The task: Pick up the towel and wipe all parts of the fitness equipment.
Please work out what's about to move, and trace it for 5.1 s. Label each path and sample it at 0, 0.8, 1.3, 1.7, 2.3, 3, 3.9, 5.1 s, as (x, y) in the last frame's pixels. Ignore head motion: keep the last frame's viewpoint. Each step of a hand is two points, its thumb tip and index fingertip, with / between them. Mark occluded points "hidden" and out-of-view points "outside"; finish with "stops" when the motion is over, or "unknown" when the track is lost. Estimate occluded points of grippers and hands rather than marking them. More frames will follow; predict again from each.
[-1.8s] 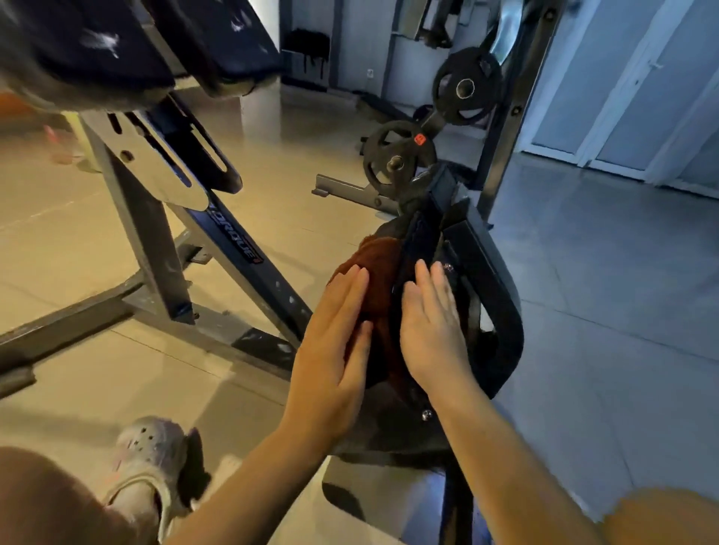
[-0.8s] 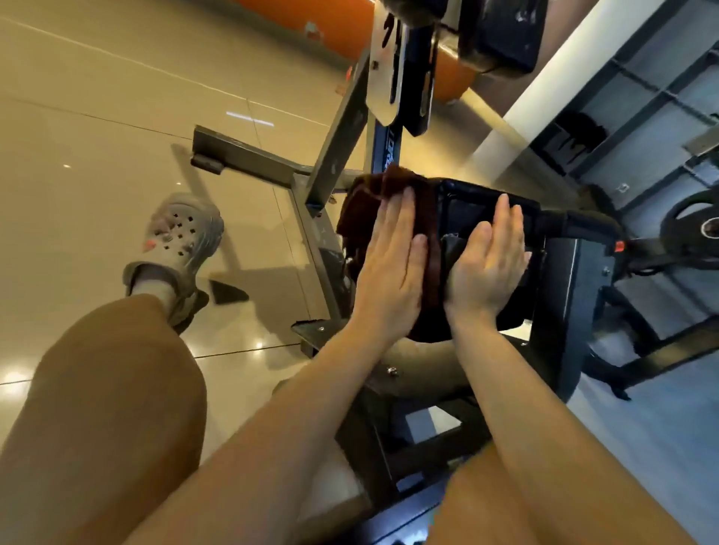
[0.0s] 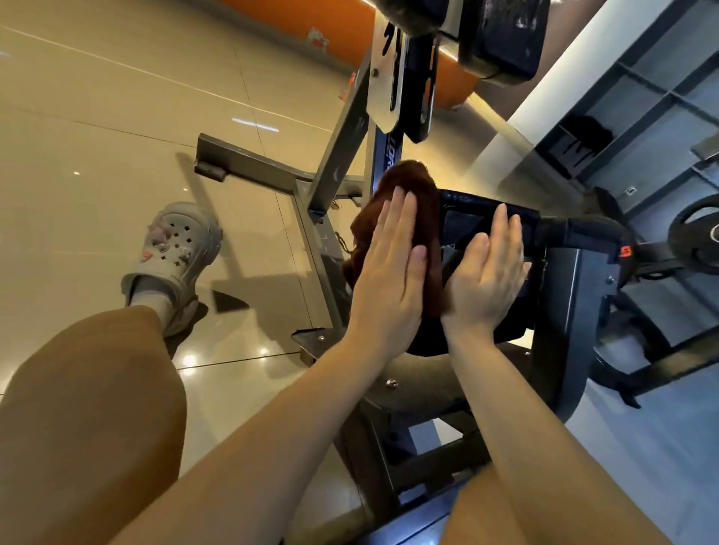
dark brown towel: (399, 225) (385, 328) (390, 266) (390, 220) (387, 229) (384, 269) (321, 353) (397, 379)
left hand: (419, 241)/(403, 193) (404, 346)/(405, 297) (405, 304)/(409, 253) (404, 249)/(410, 196) (414, 259)/(417, 204) (413, 270)/(405, 231) (299, 268)/(364, 306) (289, 359)/(293, 348)
right hand: (488, 236)/(507, 206) (487, 235)/(508, 205) (486, 234)/(507, 205) (487, 235)/(507, 205) (487, 236)/(506, 206) (488, 236)/(507, 206) (324, 412)/(307, 367) (431, 245)/(408, 264)

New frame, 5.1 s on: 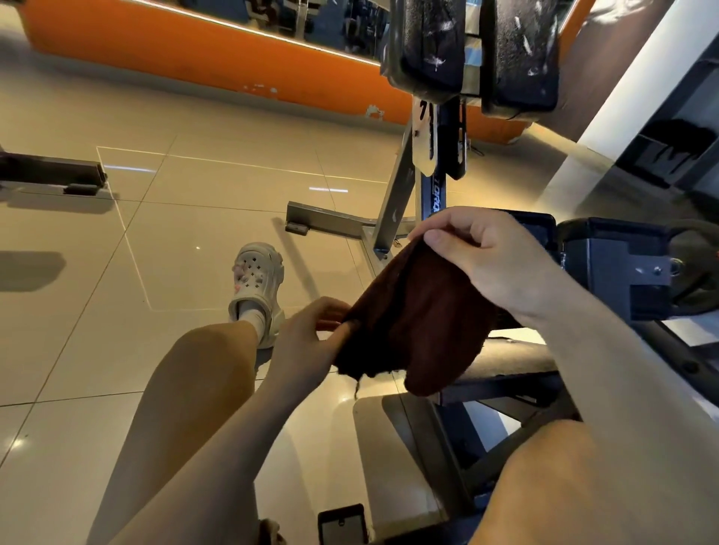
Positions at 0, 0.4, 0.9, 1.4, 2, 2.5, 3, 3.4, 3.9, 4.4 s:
dark brown towel: (418, 317) (441, 316) (419, 315) (383, 295) (375, 327) (364, 349) (430, 249) (432, 238) (424, 249) (446, 194)
left hand: (356, 320)/(357, 311) (443, 322)/(409, 305) (358, 263)/(357, 263) (328, 228)/(319, 226) (380, 251)/(381, 267) (386, 301)/(386, 273) (417, 225)/(401, 207) (434, 258)/(425, 234) (447, 261)/(429, 233) (455, 200)/(462, 178)
right hand: (420, 229)/(404, 237) (435, 223)/(420, 234) (487, 258)/(479, 237) (465, 246)/(468, 263) (360, 276)/(346, 291) (401, 302)/(395, 293) (446, 213)/(452, 206) (435, 204)/(437, 191) (498, 195)/(511, 186) (495, 214)/(509, 200)

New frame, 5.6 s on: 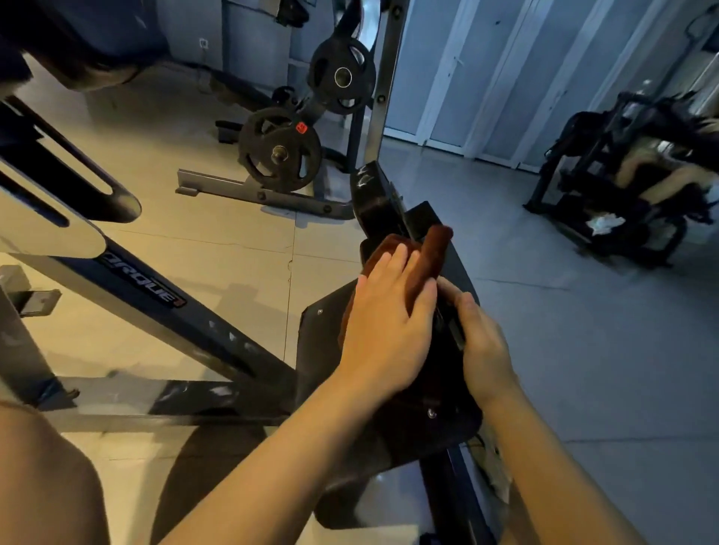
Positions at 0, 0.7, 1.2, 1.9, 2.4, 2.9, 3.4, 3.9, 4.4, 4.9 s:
dark brown towel: (402, 270) (422, 322) (402, 276) (419, 375) (419, 384) (463, 450) outside outside (499, 501) (482, 501)
left hand: (436, 272)/(420, 237) (449, 355)/(435, 294) (427, 231)/(420, 234) (459, 406)/(462, 364) (458, 407)/(461, 368) (487, 478)/(471, 417) (478, 532)/(462, 466) (478, 544)/outside (485, 452)/(466, 411) (445, 451)/(442, 461)
right hand: (460, 290)/(425, 275) (456, 294)/(428, 293) (467, 293)/(431, 279) (472, 294)/(434, 279) (486, 307)/(440, 293) (479, 441)/(464, 415) (511, 488)/(500, 509) (486, 449)/(481, 446) (475, 423)/(463, 383) (492, 457)/(487, 453)

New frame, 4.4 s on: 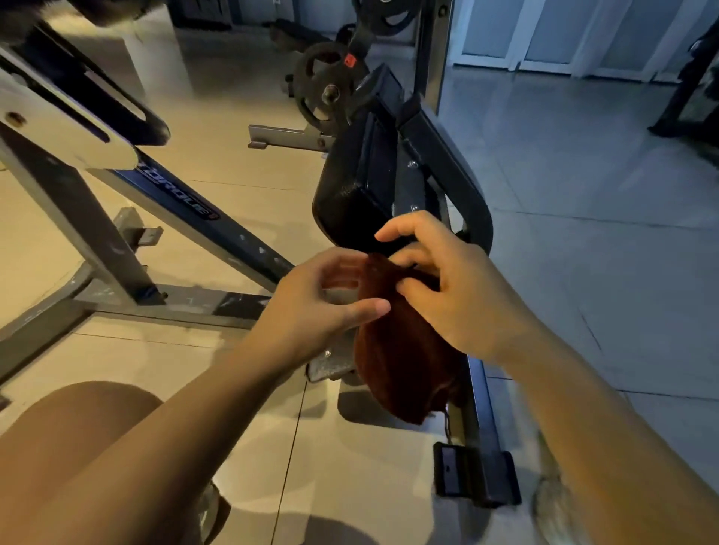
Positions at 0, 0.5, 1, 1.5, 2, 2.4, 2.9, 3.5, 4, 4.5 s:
dark brown towel: (402, 343) (393, 346) (395, 277) (421, 313) (443, 317) (433, 290) (436, 299) (404, 298) (422, 317) (425, 326)
left hand: (393, 300)/(381, 264) (358, 299)/(352, 305) (402, 260)/(353, 258) (449, 304)/(405, 292) (471, 310)/(430, 297) (452, 286)/(418, 266) (444, 301)/(413, 287) (418, 290)/(397, 279) (440, 300)/(401, 290) (436, 312)/(412, 300)
right hand: (393, 278)/(372, 233) (405, 308)/(398, 303) (430, 225)/(404, 191) (426, 245)/(402, 197) (429, 239)/(393, 196) (430, 241)/(393, 197) (429, 238)/(392, 197) (425, 245)/(400, 197) (422, 245)/(401, 195) (428, 244)/(405, 203)

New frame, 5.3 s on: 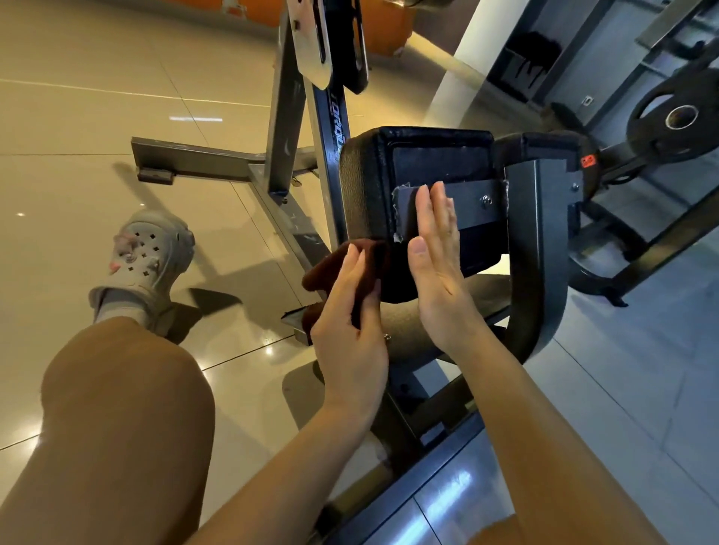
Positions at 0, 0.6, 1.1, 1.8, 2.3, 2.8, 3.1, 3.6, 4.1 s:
dark brown towel: (343, 279) (325, 266) (303, 242) (322, 343) (351, 217) (355, 390) (343, 381) (300, 400) (288, 343)
left hand: (373, 283)/(356, 242) (369, 271)/(355, 225) (318, 228)/(320, 199) (323, 323)/(334, 304) (376, 246)/(369, 200) (379, 386)/(362, 361) (361, 369)/(358, 352) (303, 400)/(308, 387) (299, 342)/(308, 342)
right hand: (412, 239)/(421, 191) (412, 239)/(420, 191) (413, 237)/(422, 190) (415, 230)/(421, 187) (416, 229)/(422, 183) (429, 312)/(430, 280) (374, 357)/(368, 322) (328, 344)/(340, 340) (337, 358)/(353, 345)

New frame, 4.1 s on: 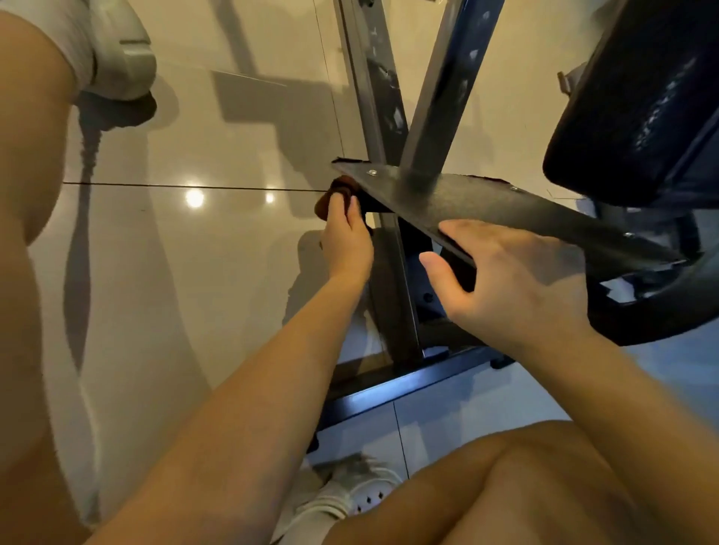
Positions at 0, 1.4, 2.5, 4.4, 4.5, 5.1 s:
dark brown towel: (337, 199) outside outside hidden hidden hidden
left hand: (352, 203)/(362, 208) outside unknown
right hand: (428, 249)/(443, 238) outside unknown

